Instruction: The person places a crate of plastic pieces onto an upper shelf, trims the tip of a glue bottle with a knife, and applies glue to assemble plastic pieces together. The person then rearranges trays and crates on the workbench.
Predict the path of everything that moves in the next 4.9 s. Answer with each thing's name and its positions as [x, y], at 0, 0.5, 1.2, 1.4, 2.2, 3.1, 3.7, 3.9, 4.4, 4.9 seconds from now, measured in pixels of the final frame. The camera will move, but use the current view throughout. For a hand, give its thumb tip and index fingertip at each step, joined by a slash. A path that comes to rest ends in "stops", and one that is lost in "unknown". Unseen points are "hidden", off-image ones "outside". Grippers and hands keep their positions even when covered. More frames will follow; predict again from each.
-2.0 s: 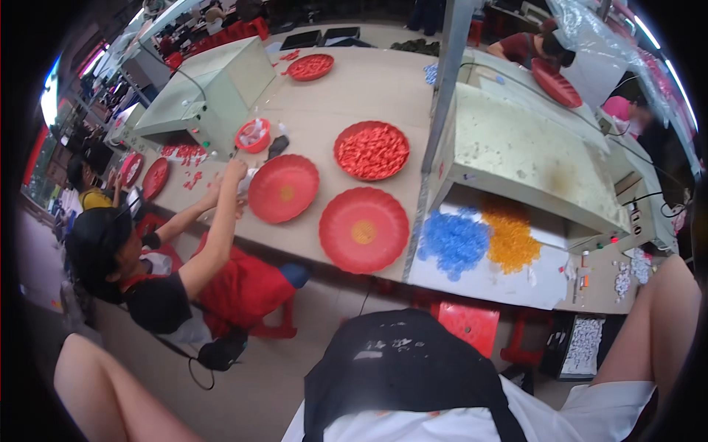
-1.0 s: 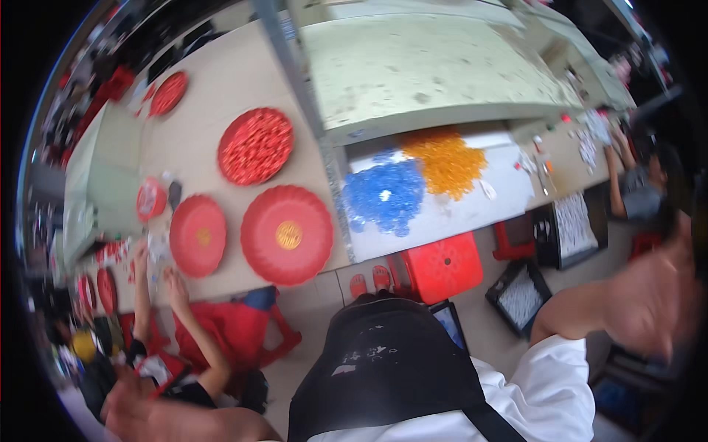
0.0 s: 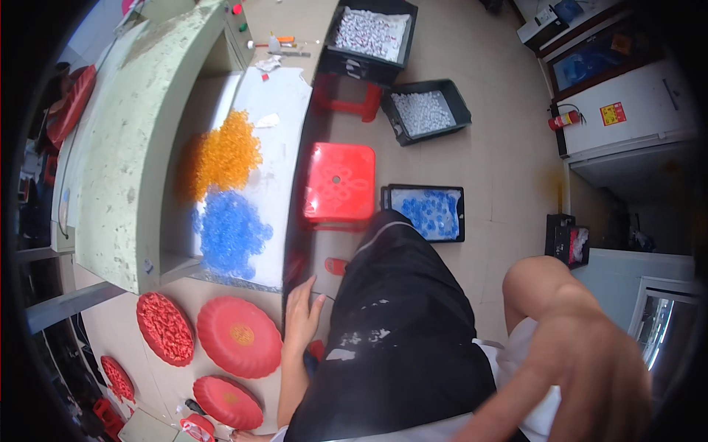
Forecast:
left hand: [319, 299]/[311, 281] [339, 309]/[334, 300] [316, 250]/[311, 250] [304, 245]/[300, 251] [295, 306]/[294, 300] [285, 305]/[281, 298] [285, 269]/[265, 287] [294, 261]/[267, 264] [290, 272]/[265, 270] [279, 273]/[256, 269]

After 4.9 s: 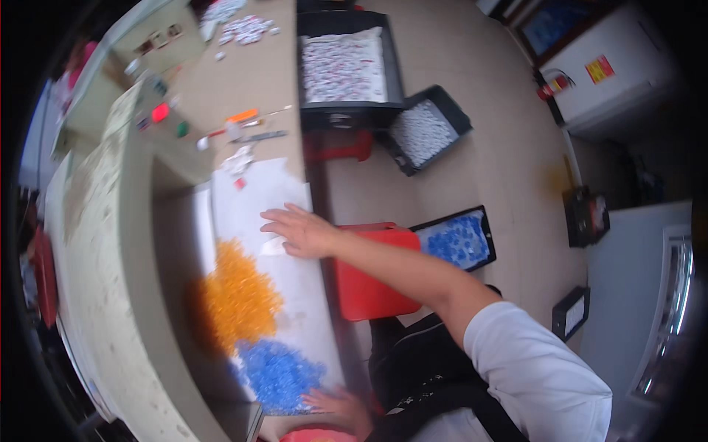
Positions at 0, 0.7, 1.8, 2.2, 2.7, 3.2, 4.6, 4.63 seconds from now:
black crate of round blue pieces: [454, 241] [440, 242] [435, 233] [239, 405] [90, 357] [86, 321] hidden hidden
left hand: [332, 390]/[307, 394] [403, 273]/[387, 271] [376, 352]/[364, 352] outside outside outside/[130, 436] [443, 291]/[435, 280] [435, 290]/[427, 281]
right hand: [283, 251]/[264, 237] [482, 250]/[486, 243] [543, 188]/[534, 173] [344, 13]/outside [57, 156]/[59, 129] [75, 135]/[74, 116] [505, 238]/[504, 239] [500, 242]/[500, 242]

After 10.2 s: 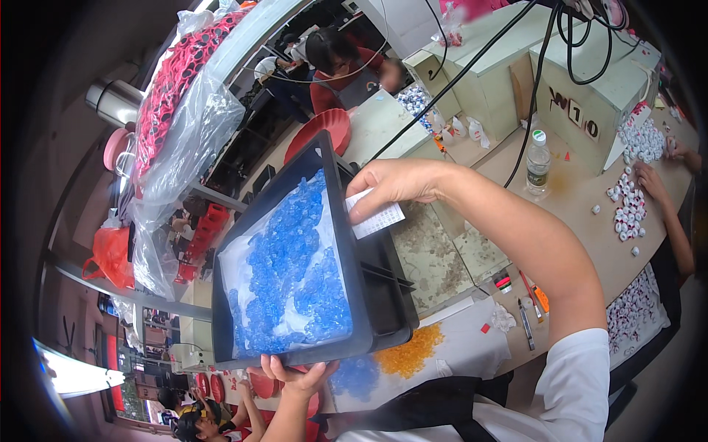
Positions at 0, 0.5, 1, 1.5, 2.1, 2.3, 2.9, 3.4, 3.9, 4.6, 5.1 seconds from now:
white paper slip: [374, 212] [395, 180] [438, 279] [253, 326] [268, 326] [259, 324] [255, 327] [255, 330] [257, 331] [194, 343] [195, 330]
white paper slip: hidden hidden hidden [250, 318] [272, 306] [273, 303] [270, 306] [270, 306] [269, 311] [194, 339] [187, 325]
left hand: [336, 359]/[324, 363] [338, 346]/[332, 349] [287, 395]/[266, 400] [250, 327]/[249, 315] [266, 298]/[272, 294] [268, 297]/[274, 292] [268, 300]/[275, 298] [270, 302]/[275, 299] [268, 305]/[273, 301] [189, 325]/[191, 320] [183, 315]/[184, 307]
right hand: [353, 217]/[347, 220] [378, 190]/[376, 188] [424, 273]/[434, 248] [249, 317]/[252, 308] [258, 314]/[263, 302] [255, 316]/[262, 303] [251, 319]/[256, 308] [251, 323]/[255, 312] [253, 322]/[256, 311] [184, 334]/[187, 329] [185, 323]/[187, 317]

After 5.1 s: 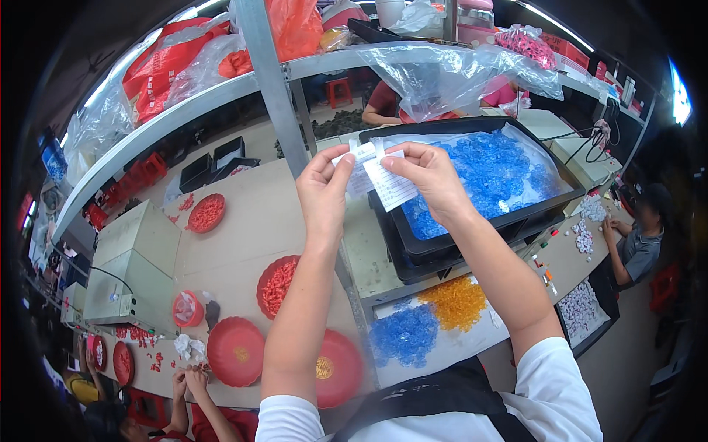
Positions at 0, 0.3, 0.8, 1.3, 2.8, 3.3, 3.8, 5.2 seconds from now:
white paper slip: [392, 180] [379, 176] [377, 176] [374, 177] [341, 96] [335, 95] hidden [339, 95]
white paper slip: [358, 171] [355, 176] [359, 171] [364, 176] [338, 96] [337, 97] hidden hidden
left hand: [349, 157]/[348, 150] [343, 149]/[349, 144] [344, 148]/[356, 144] [357, 146]/[356, 143] [310, 69]/[323, 78] [325, 67]/[320, 76] [294, 124]/[291, 116] [93, 146]/[80, 140]
right hand: [385, 161]/[380, 158] [373, 157]/[369, 151] [371, 154]/[366, 150] [365, 152]/[361, 150] [501, 224]/[493, 195] [566, 278]/[562, 267] [534, 298]/[530, 292] [487, 343]/[485, 324]

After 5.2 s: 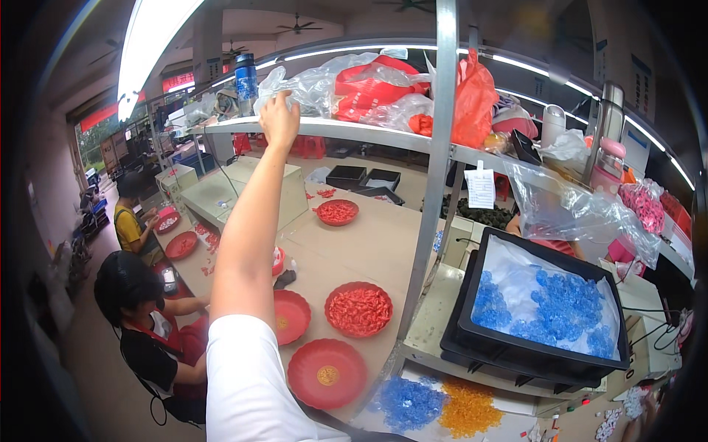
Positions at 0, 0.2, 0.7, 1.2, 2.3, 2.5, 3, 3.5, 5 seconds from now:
crumpled clear plastic bag: [396, 115] [405, 115] [395, 97] hidden [333, 353] [329, 352] [323, 349] [327, 344] [353, 328]
small crumpled red bag: [420, 125] [420, 125] [387, 195] [327, 311] hidden hidden hidden hidden hidden
small creased white paper tag: hidden hidden hidden hidden [342, 350] [342, 348] [341, 365] [352, 369] [471, 212]
left hand: [295, 105]/[287, 93] [394, 109]/[394, 102] [386, 94]/[379, 92] [358, 145]/[354, 144] [321, 357]/[336, 355] [320, 349]/[320, 335] [318, 350]/[312, 333] [318, 356]/[314, 332] [473, 184]/[478, 184]
right hand: outside outside [438, 426]/[436, 420] [388, 224]/[444, 184] [350, 354]/[353, 338] [352, 353]/[347, 343] [340, 362]/[342, 353] [342, 362]/[341, 363] [510, 211]/[513, 205]

